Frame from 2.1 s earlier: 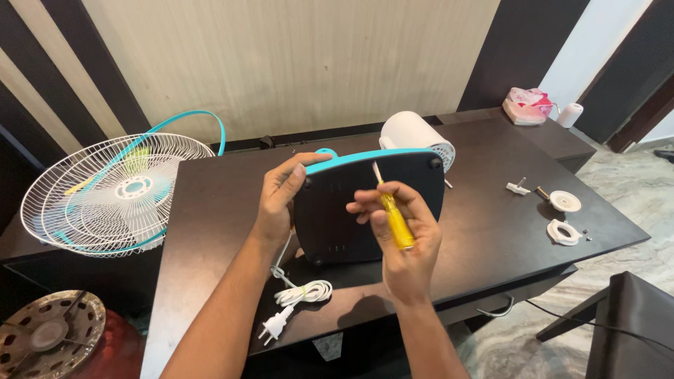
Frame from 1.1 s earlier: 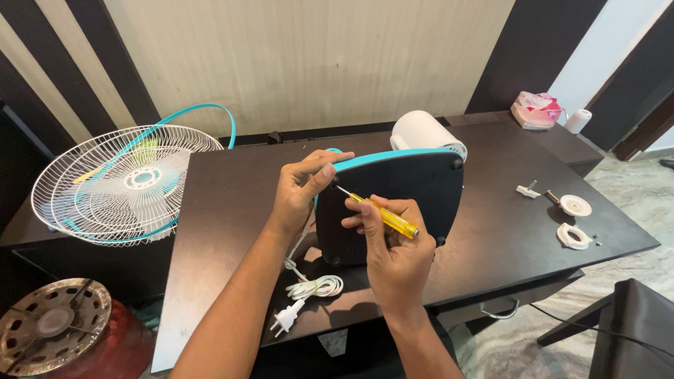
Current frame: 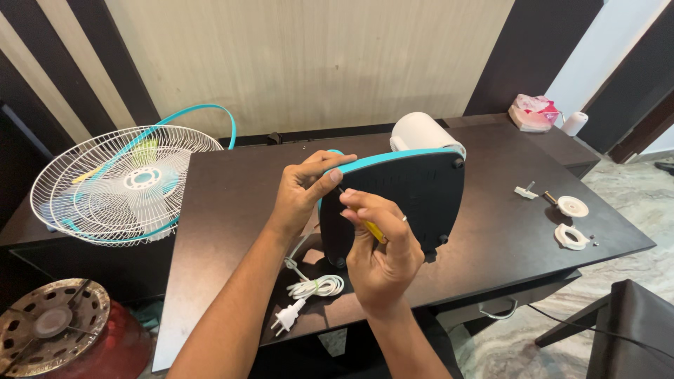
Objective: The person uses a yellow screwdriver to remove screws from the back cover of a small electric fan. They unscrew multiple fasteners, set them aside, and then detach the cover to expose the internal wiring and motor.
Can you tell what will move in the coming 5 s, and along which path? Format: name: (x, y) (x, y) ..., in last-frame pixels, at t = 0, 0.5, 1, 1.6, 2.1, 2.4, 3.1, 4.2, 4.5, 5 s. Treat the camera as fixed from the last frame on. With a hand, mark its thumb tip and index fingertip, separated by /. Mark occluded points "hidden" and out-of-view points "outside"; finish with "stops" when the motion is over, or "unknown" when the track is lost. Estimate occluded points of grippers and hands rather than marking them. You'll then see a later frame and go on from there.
yellow screwdriver: (369, 224) (377, 210) (372, 212) (363, 210) (370, 211) stops
right hand: (347, 207)/(362, 207) (370, 218)/(396, 191) (366, 214)/(382, 207) (354, 224)/(370, 208) (371, 223)/(394, 216) (365, 229)/(389, 222) (380, 225)/(402, 215) (380, 227)/(396, 220) (370, 243)/(387, 233) (382, 231)/(388, 226)

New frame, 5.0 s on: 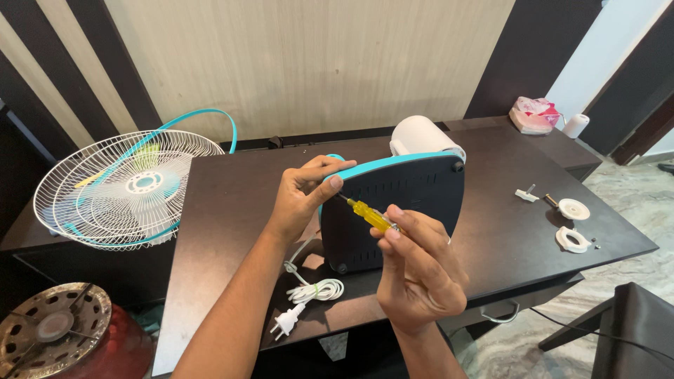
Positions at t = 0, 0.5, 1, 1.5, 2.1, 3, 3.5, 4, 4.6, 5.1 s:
yellow screwdriver: (370, 215) (372, 215) (376, 217) (372, 218) (369, 214) (372, 216) (406, 219) (368, 219) stops
right hand: (382, 233)/(388, 229) (382, 230)/(394, 226) (387, 231)/(412, 223) (375, 232)/(397, 226) (376, 233)/(390, 226) (378, 230)/(390, 223) (380, 200)/(383, 185) (338, 197)/(340, 180) (340, 200)/(337, 187) (341, 198)/(341, 186)

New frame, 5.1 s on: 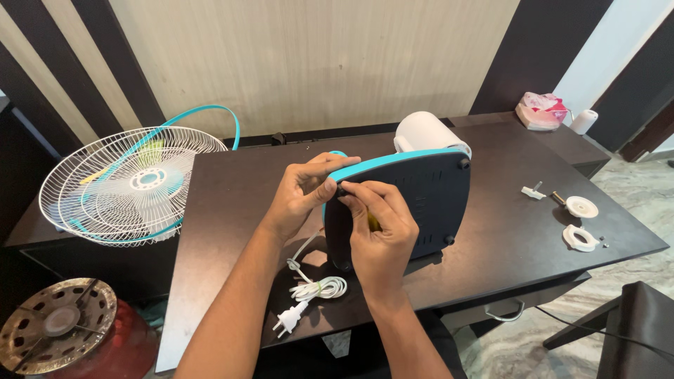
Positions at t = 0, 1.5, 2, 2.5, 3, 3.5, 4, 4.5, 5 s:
yellow screwdriver: (373, 220) (387, 212) (387, 212) (386, 213) (380, 213) (412, 226) (369, 219) (367, 223) (371, 245)
small black rubber foot with screw: (341, 191) (343, 191) (343, 191) (343, 191) (343, 191) (342, 191) (341, 190) (338, 192) (362, 191)
right hand: (345, 195)/(345, 183) (382, 219)/(409, 202) (381, 225)/(409, 205) (381, 224)/(409, 202) (380, 229)/(403, 214) (438, 230)/(450, 210) (336, 203)/(345, 178) (341, 199)/(339, 182) (375, 197)/(359, 189)

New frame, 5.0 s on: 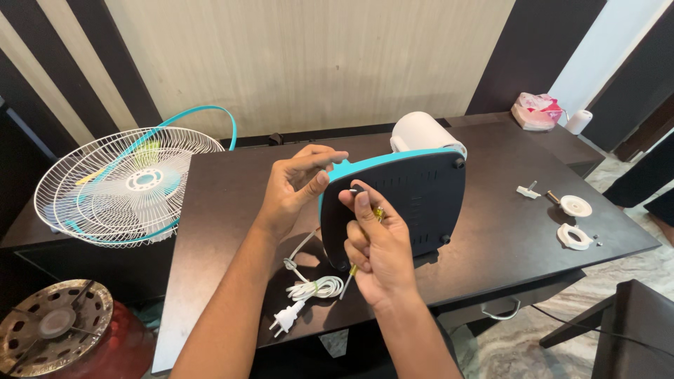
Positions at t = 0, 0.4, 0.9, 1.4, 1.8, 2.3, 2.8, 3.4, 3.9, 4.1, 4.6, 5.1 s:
yellow screwdriver: (364, 244) (370, 245) (388, 249) (493, 249) (542, 258) (567, 284) (574, 266) (607, 239) (630, 221) (610, 219) (595, 196) (592, 179)
small black rubber foot with screw: (355, 191) (363, 188) (387, 189) (485, 222) (545, 238) (547, 254) (559, 244) (614, 216) (606, 217) stops
round white knob: (575, 206) (575, 206) (575, 206) (575, 206) (575, 206) (575, 206) (575, 206) (575, 206) (575, 206) (581, 210) (568, 195) (568, 194)
left hand: (330, 180)/(344, 158) (354, 195)/(352, 174) (383, 187)/(376, 180) (474, 219)/(477, 206) (526, 237)/(520, 224) (536, 273)/(531, 252) (525, 276)/(521, 254) (517, 282)/(512, 268) stops
right hand: (368, 196)/(352, 188) (375, 197)/(357, 192) (393, 196)/(375, 189) (467, 232)/(465, 225) (526, 247)/(518, 243) (530, 266)/(524, 263) (551, 253)/(551, 250) (607, 218)/(605, 214) (611, 215)/(613, 208) (580, 213)/(594, 212) (573, 197)/(579, 195) (571, 170)/(573, 178)

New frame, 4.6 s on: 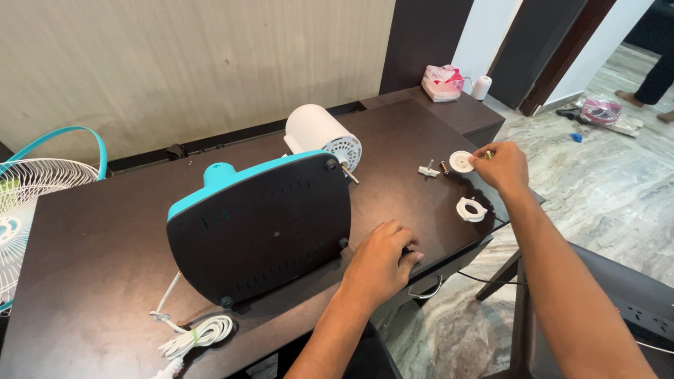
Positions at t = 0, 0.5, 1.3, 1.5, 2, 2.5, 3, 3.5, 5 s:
yellow screwdriver: (489, 156) (478, 143) (416, 162) (389, 180) (367, 181) (352, 182) (354, 192) (352, 197) (337, 193)
fan body with teal and black base: (262, 226) (262, 226) (262, 226) (249, 234) (217, 254) (223, 239) (207, 260) (236, 234) (236, 237)
left hand: (421, 260)/(414, 246) (417, 260)/(413, 249) (238, 257)/(180, 201) (242, 254)/(185, 194) (180, 272)/(149, 242) (185, 253)/(146, 230) (201, 206)/(163, 178) (294, 186)/(309, 164) (289, 175)/(311, 166)
right hand: (471, 160)/(477, 157) (459, 138)/(463, 144) (439, 169)/(419, 156) (396, 175)/(391, 165) (363, 176)/(362, 165) (361, 179)/(348, 168) (343, 189)/(347, 173) (338, 193)/(344, 185) (338, 200)/(368, 188)

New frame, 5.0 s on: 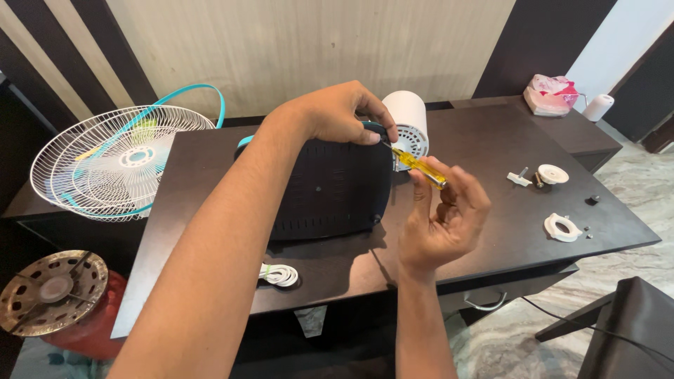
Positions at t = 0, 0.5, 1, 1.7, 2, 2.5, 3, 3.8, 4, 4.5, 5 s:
yellow screwdriver: (417, 164) (419, 165) (431, 166) (439, 165) (430, 166) (423, 168) (421, 169) (417, 170) (412, 167) (415, 165) (414, 162)
right hand: (417, 172)/(450, 164) (420, 172)/(448, 167) (444, 173)/(471, 178) (454, 169)/(473, 172) (440, 168)/(463, 173) (426, 168)/(454, 178) (424, 170)/(452, 181) (417, 175)/(440, 183) (413, 174)/(431, 174) (420, 174)/(447, 162) (424, 175)/(439, 165)

